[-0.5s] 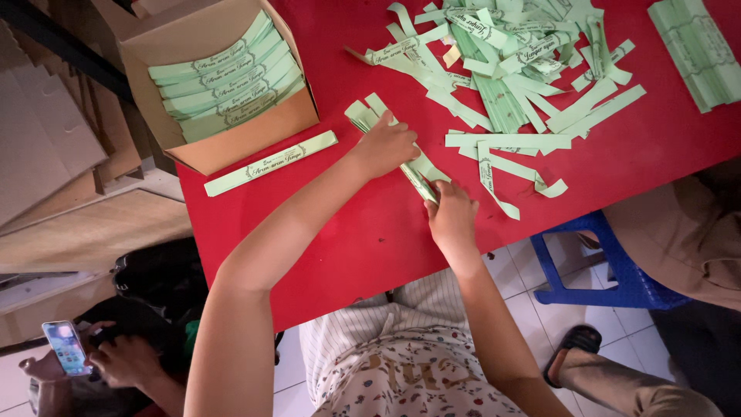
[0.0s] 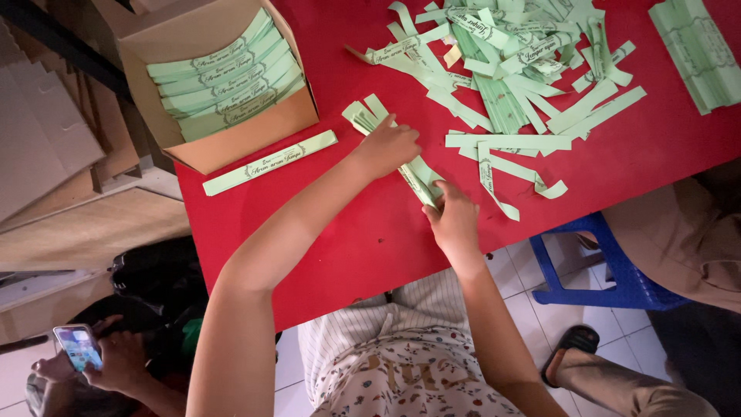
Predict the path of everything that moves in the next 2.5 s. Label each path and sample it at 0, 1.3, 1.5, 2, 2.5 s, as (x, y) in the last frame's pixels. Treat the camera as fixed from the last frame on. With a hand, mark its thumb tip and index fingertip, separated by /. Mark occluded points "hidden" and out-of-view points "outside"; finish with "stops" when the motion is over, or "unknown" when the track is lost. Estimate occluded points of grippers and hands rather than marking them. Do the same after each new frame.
bundle of light green paper strips: (399, 155) (390, 225) (388, 227) (384, 231) (291, 184)
left hand: (407, 151)/(406, 154) (342, 237)/(346, 223) (337, 243)/(339, 229) (339, 242)/(345, 231) (239, 202)/(232, 190)
right hand: (424, 208)/(433, 184) (437, 227)/(430, 219) (434, 228)/(429, 219) (440, 228)/(425, 216) (358, 168)/(340, 157)

